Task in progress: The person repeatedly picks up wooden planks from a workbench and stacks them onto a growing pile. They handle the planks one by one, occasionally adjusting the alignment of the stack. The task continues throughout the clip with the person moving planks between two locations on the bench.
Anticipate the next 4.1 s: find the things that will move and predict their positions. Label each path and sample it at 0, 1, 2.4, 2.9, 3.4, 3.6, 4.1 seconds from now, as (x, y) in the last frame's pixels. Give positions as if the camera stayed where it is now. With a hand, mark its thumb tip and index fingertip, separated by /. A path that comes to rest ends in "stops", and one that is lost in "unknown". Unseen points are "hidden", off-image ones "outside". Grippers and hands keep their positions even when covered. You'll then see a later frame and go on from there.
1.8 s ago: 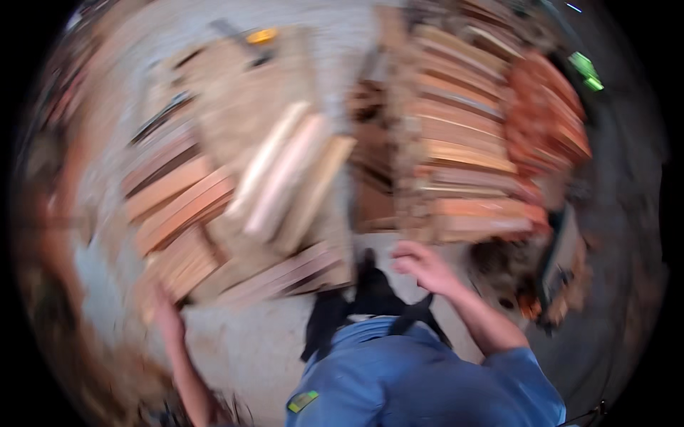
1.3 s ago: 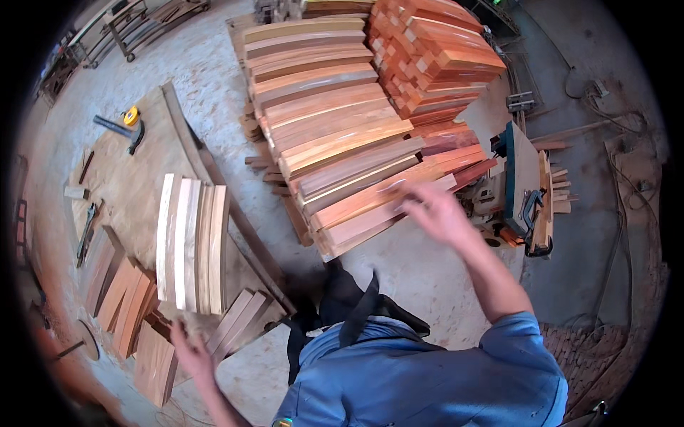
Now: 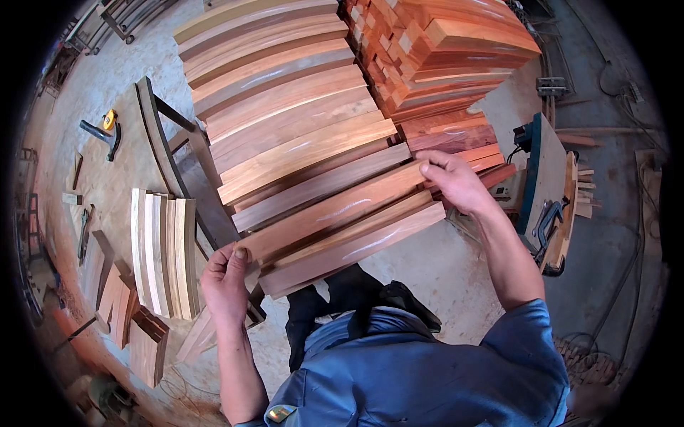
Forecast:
orange-brown plank with chalk mark: (331, 213) (338, 225) (387, 167) (403, 175) (403, 174) (401, 176) (398, 178)
orange-brown plank: (275, 75) (275, 75) (275, 75) (275, 75) (285, 62) stops
grey-brown plank: (276, 88) (276, 88) (276, 88) (276, 88) (289, 84) stops
left hand: (241, 248)/(244, 245) (257, 259)/(259, 254) (194, 106)/(191, 106) (205, 108)/(199, 107) (217, 107)/(207, 96) (219, 105)/(207, 93) (223, 102)/(208, 93)
right hand: (423, 169)/(417, 161) (419, 182)/(418, 173) (485, 147)/(460, 136) (493, 161)/(471, 149) (491, 161)/(468, 150) (489, 162)/(467, 151) (484, 162)/(459, 153)

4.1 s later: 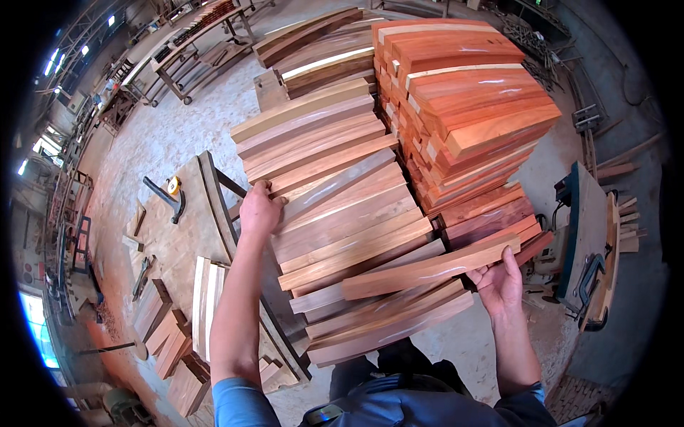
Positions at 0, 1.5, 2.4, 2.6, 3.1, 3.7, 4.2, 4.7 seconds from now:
orange-brown plank with chalk mark: (433, 269) (432, 273) (363, 272) (357, 297) (291, 367) (209, 397) (184, 401) (153, 337)
orange-brown plank: (333, 164) (339, 174) (309, 219) (323, 301) (281, 358) (199, 384) (181, 391) (149, 332)
grey-brown plank: (337, 186) (342, 191) (340, 199) stops
left hand: (281, 197)/(268, 186) (295, 214)/(283, 214) (271, 281)/(279, 274) (297, 365)/(298, 346) (290, 422)/(286, 395) (229, 417)/(187, 393) (197, 413)/(170, 387) (153, 345)/(145, 330)
right hand: (511, 246)/(490, 238) (513, 246)/(492, 237) (445, 214)/(419, 209) (401, 219)/(381, 218) (286, 303)/(268, 300) (196, 367)/(184, 363) (165, 383)/(158, 367) (193, 374)/(191, 367)

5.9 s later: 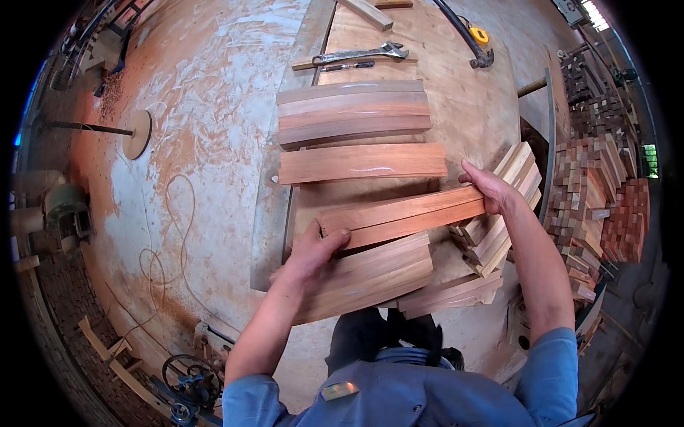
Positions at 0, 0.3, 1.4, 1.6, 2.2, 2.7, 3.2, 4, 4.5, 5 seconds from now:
grey-brown plank: (597, 212) (597, 212) (597, 212) (597, 212) (597, 212) (590, 208) (589, 221) stops
bundle of salmon-orange planks: (401, 216) (393, 214) (382, 197) stops
left hand: (345, 231)/(337, 222) (333, 219)/(329, 209) (257, 229)/(236, 215) (310, 264)/(287, 245) (561, 274)/(568, 256) (533, 286)/(534, 269) (566, 247)/(564, 233) (570, 220)/(573, 207) (572, 215)/(573, 199) (571, 212)/(567, 199)
right hand: (462, 160)/(459, 182) (461, 157)/(454, 187) (486, 249)/(479, 239) (517, 281)/(510, 269) (596, 249)/(601, 239) (587, 212)/(589, 202) (583, 225)/(585, 216) (588, 231)/(591, 226) stops

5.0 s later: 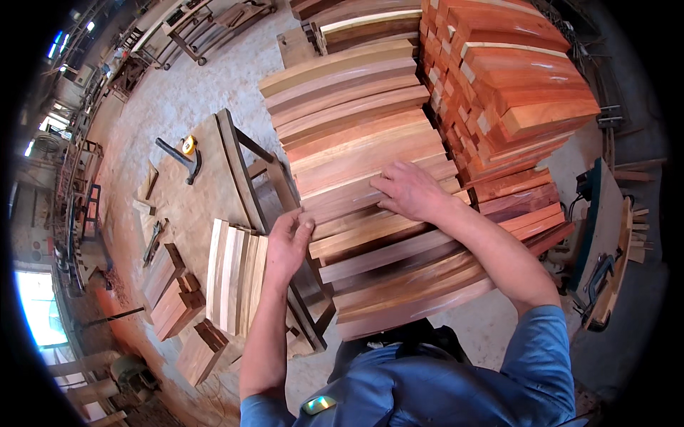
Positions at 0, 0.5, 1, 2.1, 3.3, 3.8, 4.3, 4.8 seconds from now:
pinkish-brown plank: (353, 114) (353, 114) (365, 116) (353, 180) (145, 271) (156, 266) (159, 262) (149, 269)
left hand: (308, 223)/(299, 210) (287, 164)/(279, 155) (323, 136)/(317, 121) (360, 203)/(346, 168) (151, 277)/(141, 263) (160, 274)/(156, 263) (163, 277)/(152, 256) (170, 325)/(153, 305)
right hand: (382, 203)/(382, 188) (386, 188)/(384, 186) (383, 190)/(385, 188) (416, 184)/(396, 148) (330, 372)/(333, 353) (328, 377)/(338, 360) (305, 356)/(314, 334) (348, 99)/(352, 81)

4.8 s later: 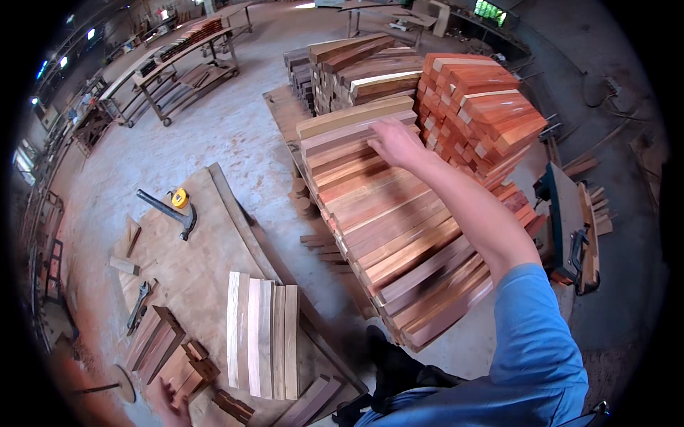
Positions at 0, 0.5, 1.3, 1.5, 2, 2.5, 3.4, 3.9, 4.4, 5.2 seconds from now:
yellowish-tan plank: (355, 114) (361, 115) (406, 180) stops
mauve plank: (358, 130) (358, 130) (358, 130) (358, 130) (365, 141) (375, 171) (372, 263) (343, 306) (331, 326) (320, 340)
pink-orange streaked plank: hidden hidden (358, 120) (358, 120) (358, 120) (358, 120) (358, 120) (355, 125) (360, 132) (373, 178)
left hand: (182, 401)/(158, 379) outside/(254, 419) (300, 409)/(280, 397) (305, 410)/(284, 398) (308, 412)/(287, 400) (309, 406)/(290, 392) (335, 324)/(321, 315) (314, 373)/(298, 367) (307, 398)/(289, 390) (300, 411)/(285, 404)
right hand: (373, 144)/(374, 129) (359, 121)/(348, 114) (368, 159)/(365, 144) (367, 139)/(364, 121) (374, 139)/(370, 133) (386, 171)/(383, 163) (377, 167)/(377, 153) (369, 133)/(364, 121) (373, 126)/(366, 122) (390, 177)/(385, 170)

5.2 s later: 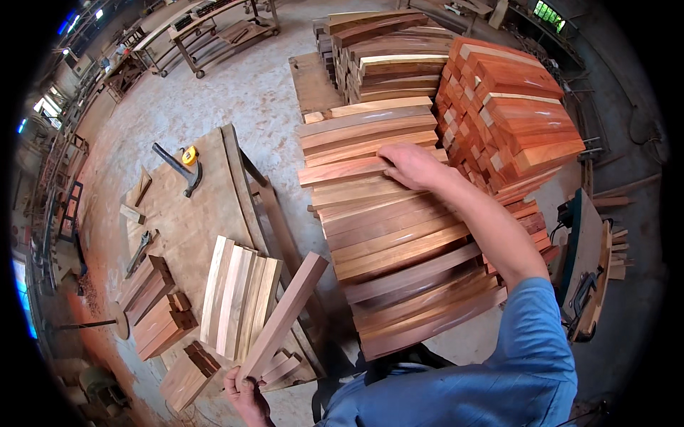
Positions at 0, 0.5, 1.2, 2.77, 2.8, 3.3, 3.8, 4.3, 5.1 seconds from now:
mauve plank: (282, 318) (278, 320) (278, 320) (291, 304) (291, 304) (341, 259) (377, 240) stops
pink-orange streaked plank: (372, 165) (364, 152) (376, 171) (379, 182) stops
left hand: (244, 380)/(236, 369) (242, 385)/(234, 372) (240, 383)/(232, 370) (244, 367)/(235, 354) (244, 366)/(236, 353) (287, 299)/(281, 283) (290, 189)/(285, 179) (284, 155)/(288, 160) (299, 176)/(300, 176)
right hand: (390, 168)/(387, 160) (389, 160)/(387, 148) (395, 173)/(387, 160) (398, 182)/(392, 170) (397, 181)/(392, 169) (423, 136)/(436, 131) (418, 135)/(430, 137) (432, 120)/(436, 123) (423, 131)/(432, 147)

